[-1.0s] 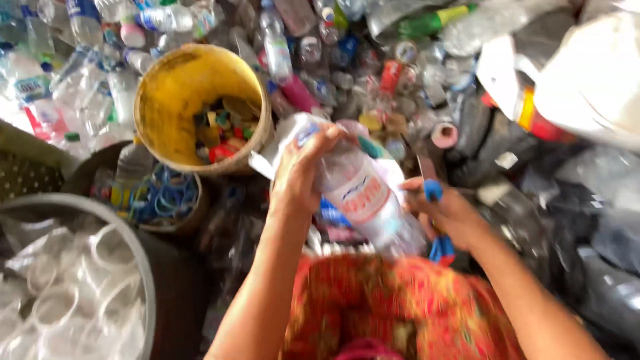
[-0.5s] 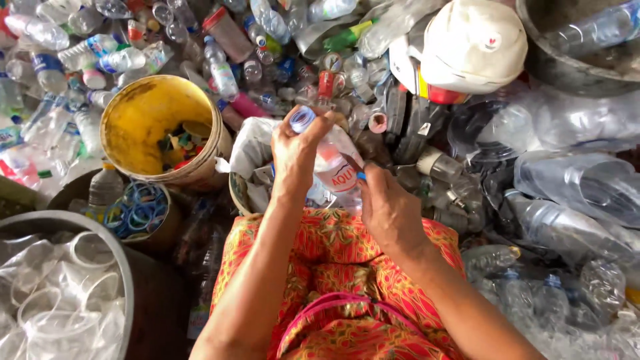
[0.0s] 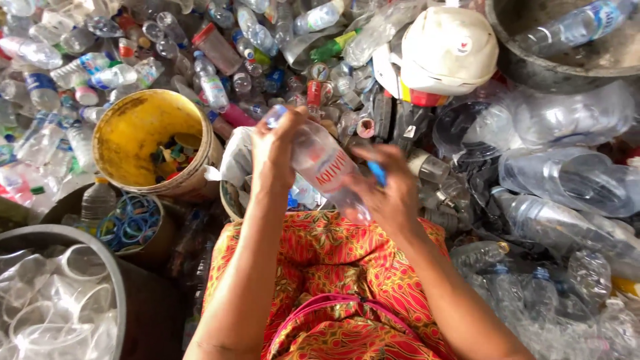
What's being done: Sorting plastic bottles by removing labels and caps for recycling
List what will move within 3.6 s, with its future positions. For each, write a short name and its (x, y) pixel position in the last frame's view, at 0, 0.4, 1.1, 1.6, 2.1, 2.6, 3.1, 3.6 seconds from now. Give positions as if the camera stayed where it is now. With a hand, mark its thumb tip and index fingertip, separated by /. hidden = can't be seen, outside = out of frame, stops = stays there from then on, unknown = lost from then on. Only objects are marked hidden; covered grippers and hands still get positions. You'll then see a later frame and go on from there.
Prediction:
clear plastic bottle: (322, 165) (341, 187) (266, 184) (304, 191) (401, 167) (528, 266) (574, 351) hidden
blue utility knife: (376, 171) (386, 165) (313, 173) (340, 153) (449, 159) (582, 280) outside (359, 164)
white and red bottle label: (328, 168) (333, 195) (299, 163) stops
left hand: (302, 110)/(299, 114) (319, 122)/(331, 121) (237, 138)/(233, 149) (331, 178)/(309, 148) (396, 202)/(383, 176) (495, 291)/(487, 261) (537, 358)/(534, 332) (310, 183)/(316, 181)
right hand: (344, 177)/(355, 155) (359, 155)/(363, 158) (306, 171)/(322, 173) (306, 164)/(318, 157) (405, 154)/(415, 160) (588, 250)/(573, 260) (618, 353)/outside (356, 168)/(359, 169)

